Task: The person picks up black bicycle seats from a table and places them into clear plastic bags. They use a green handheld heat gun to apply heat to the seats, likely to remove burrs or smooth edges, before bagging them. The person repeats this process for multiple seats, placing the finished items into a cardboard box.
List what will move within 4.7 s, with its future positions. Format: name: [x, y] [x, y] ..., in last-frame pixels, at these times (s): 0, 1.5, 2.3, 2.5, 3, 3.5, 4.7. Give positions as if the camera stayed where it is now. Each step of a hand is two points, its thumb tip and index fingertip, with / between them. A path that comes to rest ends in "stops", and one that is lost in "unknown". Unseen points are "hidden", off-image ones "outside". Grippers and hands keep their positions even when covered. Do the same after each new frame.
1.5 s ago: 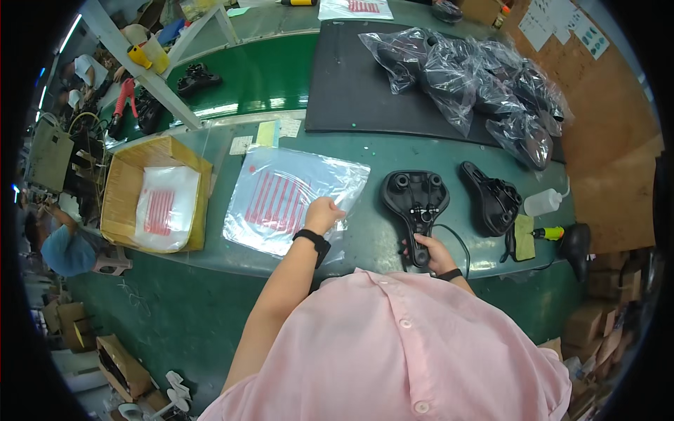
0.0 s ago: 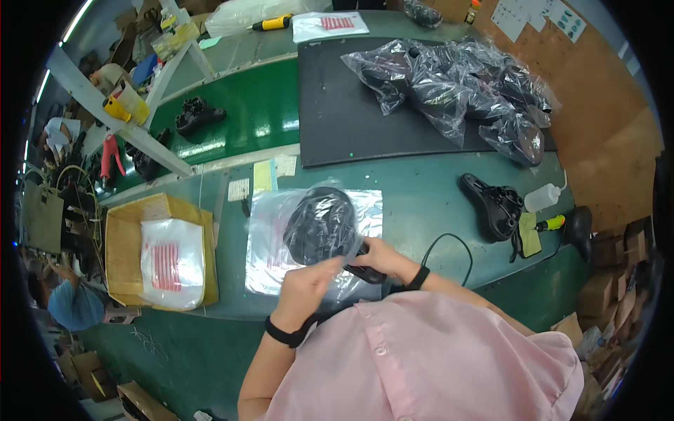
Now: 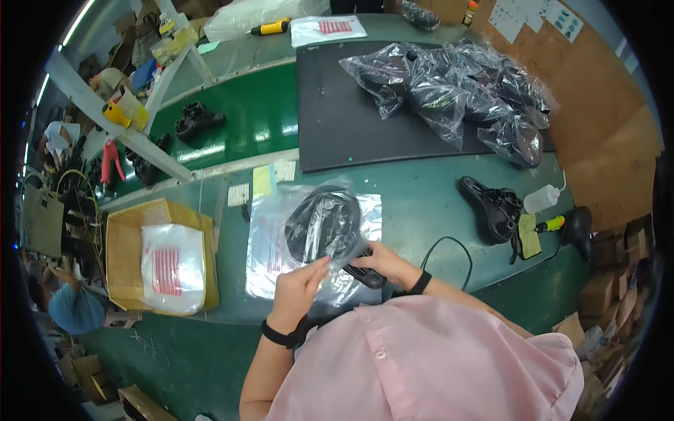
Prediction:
black bicycle seat: [198, 122] [232, 99] [434, 241] [443, 285] [419, 244] [392, 251] [307, 275]
clear plastic bag with red print: hidden [313, 254] [313, 254] [313, 254] [312, 245] [299, 247] [302, 257]
left hand: [336, 281]/[341, 269] [240, 133]/[240, 138] [405, 227]/[384, 142] [384, 215]/[385, 170] [377, 255]/[369, 244] [326, 241]/[326, 249] [290, 262]/[295, 256]
right hand: [351, 263]/[352, 249] [359, 156]/[360, 159] [447, 266]/[394, 264] [460, 289]/[418, 282] [424, 270]/[444, 244] [408, 262]/[402, 255] [368, 269]/[357, 248]

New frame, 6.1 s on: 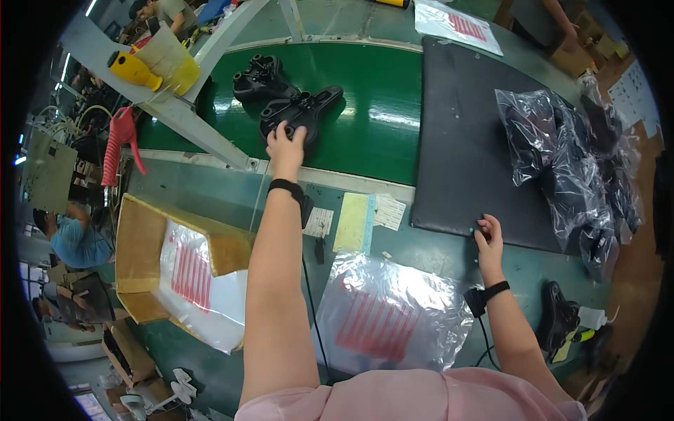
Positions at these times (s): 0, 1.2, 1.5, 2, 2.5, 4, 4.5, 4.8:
black bicycle seat: [297, 114] hidden [522, 379] [520, 375] [514, 412] [476, 352] hidden hidden
black bicycle seat: [261, 80] [261, 80] [261, 80] [261, 80] [261, 80] [261, 80] [261, 80] [361, 85]
clear plastic bag with red print: [390, 318] [390, 318] [390, 318] [385, 306] [389, 324] [466, 303] hidden hidden
left hand: [301, 131]/[280, 122] [461, 366]/[472, 345] [387, 327]/[383, 303] [441, 321]/[436, 314] [430, 327]/[426, 328] outside outside [319, 379]/[312, 367]
right hand: [476, 232]/[483, 216] [484, 386]/[483, 354] [497, 360]/[499, 346] [498, 353]/[489, 349] [478, 353]/[463, 343] [454, 315]/[459, 290] [455, 118]/[457, 109] [385, 109]/[402, 85]

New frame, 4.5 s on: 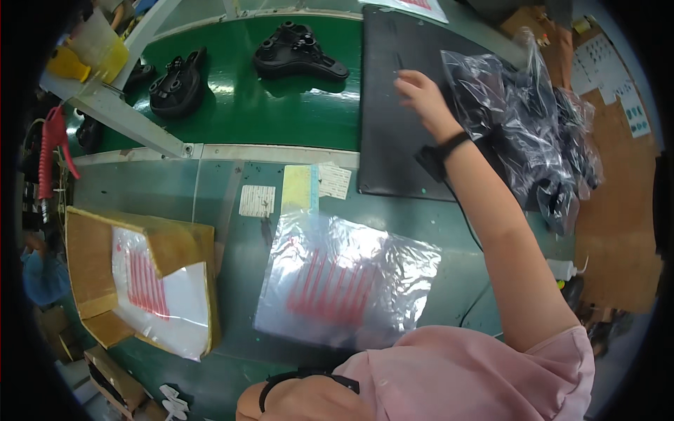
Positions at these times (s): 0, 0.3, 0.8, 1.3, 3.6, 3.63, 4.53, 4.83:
black bicycle seat: [295, 56] [296, 54] [390, 214] [480, 308] [379, 277] [373, 289] [449, 237] [562, 128]
clear plastic bag with red print: [342, 284] [342, 284] [342, 284] [351, 295] [340, 296] [338, 298] [448, 243] [555, 121]
clear plastic bag with red print: hidden hidden hidden hidden hidden hidden [352, 312] [351, 272]
left hand: outside [296, 392]/[283, 386] [398, 263]/[364, 176] [368, 298]/[364, 272] [286, 285]/[291, 292] [288, 284]/[294, 291] [450, 365]/[468, 353] [321, 302]/[312, 272]
right hand: [399, 80]/[401, 71] [322, 77]/[340, 52] [426, 244]/[384, 274] [468, 333]/[477, 310] [384, 308]/[390, 278] [385, 311]/[393, 281] [447, 251]/[437, 240] [526, 123]/[517, 119]

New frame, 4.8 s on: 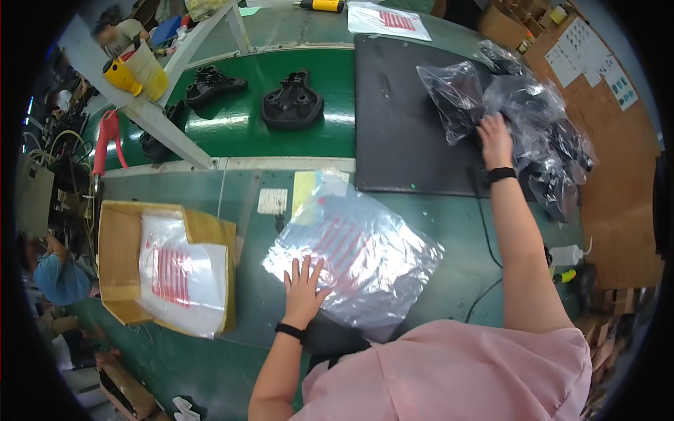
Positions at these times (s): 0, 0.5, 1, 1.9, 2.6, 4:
black bicycle seat: [292, 103] [294, 96] [324, 257] [502, 377] [528, 343] [474, 327]
clear plastic bag with red print: [353, 258] [343, 249] [394, 261] [387, 320] [356, 264] [340, 266]
left hand: [329, 291]/[320, 263] [325, 291]/[315, 265] [287, 297]/[291, 276] [379, 339]/[368, 309] [395, 270]/[393, 249] [385, 287]/[377, 287]
right hand: [497, 114]/[490, 113] [325, 109]/[331, 118] [366, 275]/[351, 260] [461, 349]/[427, 335] [485, 320]/[476, 299] [427, 307]/[421, 289]

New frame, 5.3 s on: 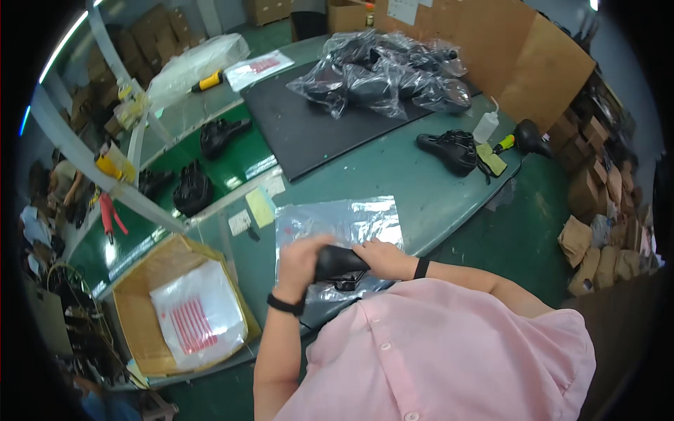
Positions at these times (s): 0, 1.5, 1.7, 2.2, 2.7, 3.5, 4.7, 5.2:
black bicycle seat: [221, 136] [224, 126] [219, 133] [285, 127] [417, 159] [406, 161] [334, 231] [335, 184]
clear plastic bag with red print: hidden [334, 264] [334, 264] [327, 248] [309, 235] [308, 237] [320, 237] [344, 183]
left hand: [313, 244]/[322, 233] [304, 255]/[288, 243] [302, 256]/[287, 243] [290, 250]/[275, 236] [306, 224]/[291, 211] [336, 240]/[334, 246] [293, 231]/[294, 226] [429, 218]/[432, 204]
right hand: [371, 270]/[359, 251] [245, 120]/[240, 110] [240, 138]/[238, 126] [322, 148]/[320, 160] [450, 190]/[426, 204] [425, 202]/[422, 183] [376, 241]/[362, 224] [361, 211]/[363, 204]

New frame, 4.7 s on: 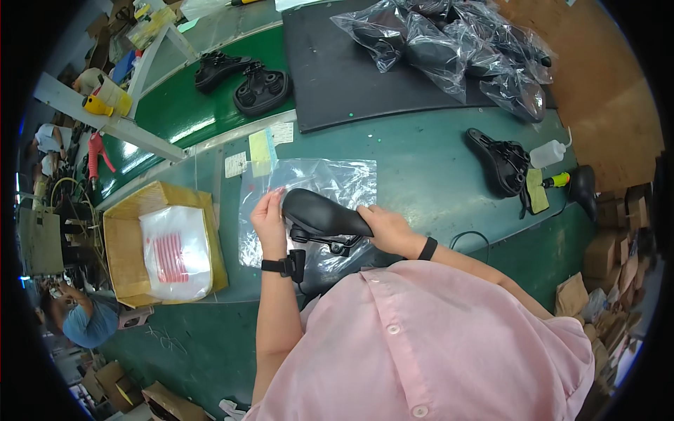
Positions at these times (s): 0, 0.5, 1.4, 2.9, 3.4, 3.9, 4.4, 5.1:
black bicycle seat: [321, 218] [346, 159] outside hidden hidden hidden hidden hidden
black bicycle seat: [261, 89] [261, 89] [259, 87] [441, 194] [412, 173] [394, 164] [373, 210] [401, 168]
clear plastic bag with red print: [307, 216] [356, 161] outside hidden hidden hidden hidden hidden
clear plastic bag with red print: hidden [299, 206] [291, 192] [302, 197] [302, 203] [316, 216] [309, 220] [411, 174]
left hand: [281, 199]/[285, 193] [426, 261]/[439, 244] [267, 223]/[255, 210] [348, 203]/[345, 202] [351, 210]/[346, 212] [294, 211]/[293, 213] [319, 193]/[320, 187] [483, 258]/[493, 257]
right hand: [370, 237]/[361, 213] [364, 200]/[373, 186] [287, 88]/[298, 93] [441, 225]/[453, 205] [418, 208]/[408, 200] [399, 198]/[400, 183] [407, 229]/[405, 205] [412, 200]/[421, 186]

